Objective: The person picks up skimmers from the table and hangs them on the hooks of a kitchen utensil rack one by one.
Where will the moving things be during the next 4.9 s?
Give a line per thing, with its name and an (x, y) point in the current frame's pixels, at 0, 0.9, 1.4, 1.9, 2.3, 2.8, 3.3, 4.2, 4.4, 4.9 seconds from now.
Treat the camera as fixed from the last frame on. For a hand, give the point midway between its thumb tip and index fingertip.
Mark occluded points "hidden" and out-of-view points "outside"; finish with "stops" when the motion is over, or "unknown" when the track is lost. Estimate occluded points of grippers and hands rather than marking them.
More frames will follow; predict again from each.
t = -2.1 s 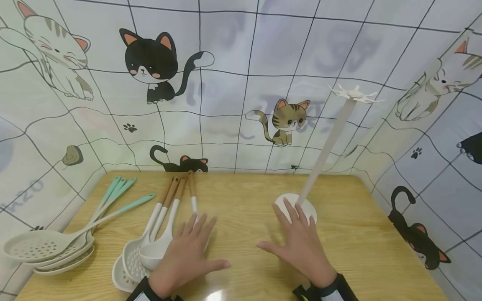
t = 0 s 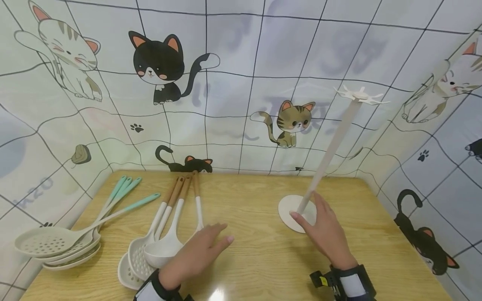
left hand: (233, 230) (224, 219) (209, 206) (210, 210) (210, 206) (207, 192) unknown
right hand: (308, 201) (313, 191) (318, 184) (319, 181) (319, 179) (315, 176) stops

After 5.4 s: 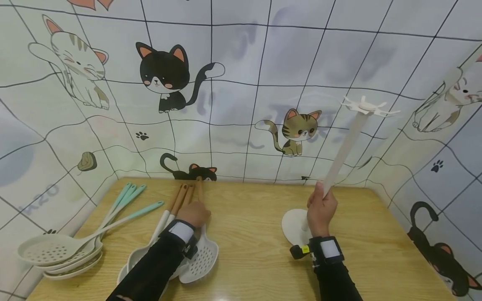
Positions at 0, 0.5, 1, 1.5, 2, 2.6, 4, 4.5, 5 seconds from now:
white utensil rack with hooks: (334, 169) (332, 169) (318, 168) (306, 177) (288, 185) (281, 192) stops
white skimmer with wooden handle: (203, 227) (204, 228) (202, 229) (200, 230) (199, 229) (198, 231) (200, 236) (206, 241) hidden
right hand: (319, 189) (315, 190) (301, 193) (288, 203) (274, 213) (268, 220) stops

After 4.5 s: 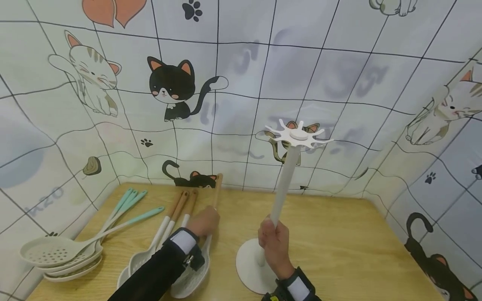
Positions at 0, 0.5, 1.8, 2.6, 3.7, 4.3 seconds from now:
white skimmer with wooden handle: (209, 236) hidden (230, 226) (226, 227) (226, 221) (224, 205)

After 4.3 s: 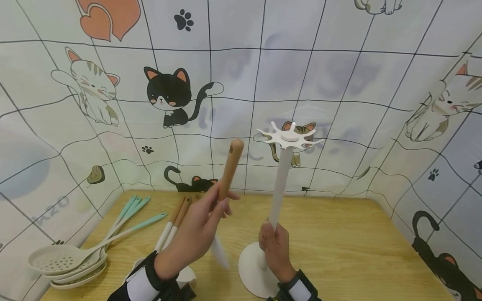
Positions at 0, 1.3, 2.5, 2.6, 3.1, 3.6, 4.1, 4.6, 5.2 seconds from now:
white skimmer with wooden handle: (219, 207) (231, 184) (244, 186) (245, 186) (248, 191) (247, 194) (242, 195) (250, 194) (250, 194)
left hand: (235, 194) (246, 177) (258, 180) (259, 178) (261, 189) (256, 204) (241, 212) (225, 230) (195, 227)

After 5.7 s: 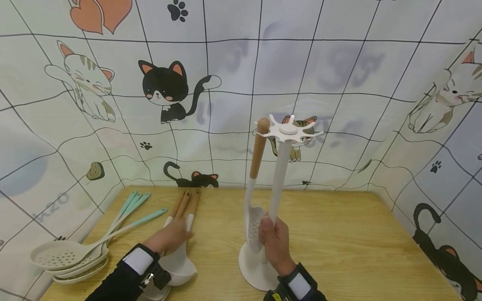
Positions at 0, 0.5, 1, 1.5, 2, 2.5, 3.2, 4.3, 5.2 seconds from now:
white ladle with wooden handle: (187, 230) (187, 230) (186, 229) (189, 224) (189, 215) (188, 210) (187, 204) (202, 206) (214, 204)
left hand: (193, 225) (191, 235) (192, 237) (198, 231) (198, 212) (199, 208) (201, 205) (219, 214) (230, 215)

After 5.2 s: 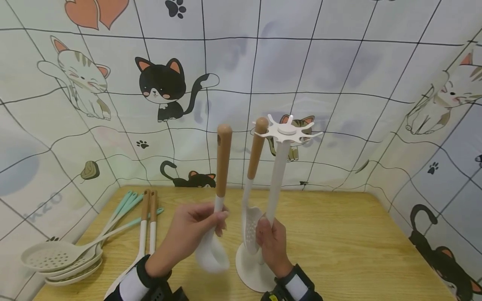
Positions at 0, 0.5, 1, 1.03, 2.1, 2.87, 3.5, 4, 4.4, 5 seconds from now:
white ladle with wooden handle: (218, 206) (227, 206) (233, 206) (233, 206) (242, 206) (247, 207) (250, 205) stops
left hand: (229, 216) (238, 217) (243, 219) (244, 218) (252, 219) (257, 218) (261, 214) (260, 216) stops

